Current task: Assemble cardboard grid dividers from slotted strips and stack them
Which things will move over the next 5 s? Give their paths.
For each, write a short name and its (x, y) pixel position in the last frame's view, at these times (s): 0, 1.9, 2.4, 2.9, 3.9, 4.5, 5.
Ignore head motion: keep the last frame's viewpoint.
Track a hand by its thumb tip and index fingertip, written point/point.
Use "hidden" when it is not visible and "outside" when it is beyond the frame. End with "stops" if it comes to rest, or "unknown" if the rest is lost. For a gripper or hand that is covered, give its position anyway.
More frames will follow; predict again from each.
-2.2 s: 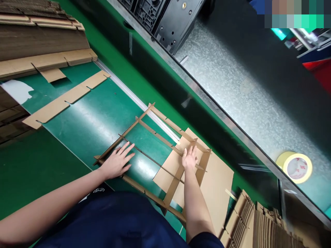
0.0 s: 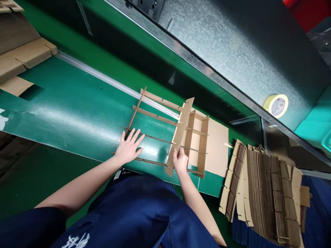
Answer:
cardboard grid divider: (164, 136) (156, 120) (156, 120) (156, 120) (168, 136) stops
short slotted cardboard strip: (179, 136) (165, 127) stops
short slotted cardboard strip: (21, 59) outside outside (26, 76) (161, 132) (155, 127) (152, 128)
left hand: (142, 147)/(145, 135) outside outside (19, 109)/outside (135, 144)/(136, 133) stops

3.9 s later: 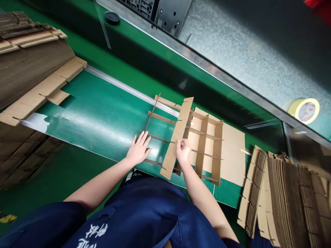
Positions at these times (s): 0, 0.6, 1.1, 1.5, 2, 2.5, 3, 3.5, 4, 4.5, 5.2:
cardboard grid divider: (182, 141) (181, 140) (180, 140) (180, 141) (180, 141) (181, 142) (181, 142) (188, 147) (187, 147) (180, 145) (177, 149)
short slotted cardboard strip: (177, 138) (170, 133) (167, 133) (168, 135) (166, 135) (166, 136) (166, 137) hidden hidden hidden hidden
right hand: (177, 141)/(178, 144) (171, 138)/(172, 139) (167, 138)/(173, 130) (168, 138)/(176, 130) (166, 129)/(172, 121) (162, 129)/(168, 122) (177, 136)/(181, 129) (218, 165)/(224, 160) (217, 164)/(223, 160) (222, 163)/(220, 161) (212, 161)/(212, 160)

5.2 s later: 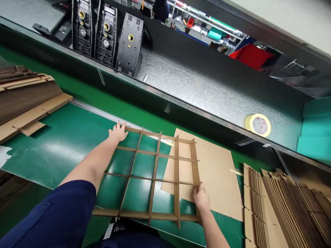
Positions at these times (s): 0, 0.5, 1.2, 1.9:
cardboard grid divider: (153, 174) (155, 174) (122, 184) hidden
left hand: (127, 131)/(124, 122) (104, 176)/(107, 171) (14, 236)/(30, 223) unknown
right hand: (197, 186)/(197, 185) (195, 184)/(197, 184) (176, 164)/(176, 164) outside

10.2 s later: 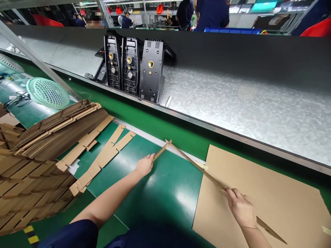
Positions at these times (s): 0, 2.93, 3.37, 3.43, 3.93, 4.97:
short slotted cardboard strip: (154, 157) (154, 163) (154, 163) (154, 162) (153, 161) (151, 168)
long slotted cardboard strip: (220, 186) (216, 209) stops
long slotted cardboard strip: hidden hidden (216, 194) (200, 188) (204, 195) (185, 180)
left hand: (152, 163)/(155, 155) (146, 174)/(148, 169) (149, 169)/(152, 163) (150, 168)/(153, 161) (151, 168)/(153, 153) (147, 175)/(150, 159)

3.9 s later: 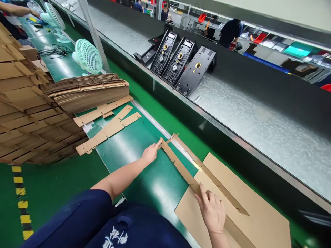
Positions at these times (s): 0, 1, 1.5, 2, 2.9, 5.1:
short slotted cardboard strip: (158, 147) (155, 152) (149, 154) (147, 155) (146, 155) (137, 160)
long slotted cardboard strip: (195, 186) (205, 200) stops
long slotted cardboard strip: hidden hidden hidden (178, 188) (185, 200) (195, 208)
left hand: (155, 151)/(161, 140) (150, 156)/(156, 144) (138, 161)/(142, 158) (140, 160)/(143, 156) (139, 160)/(144, 152) (122, 171)/(125, 168)

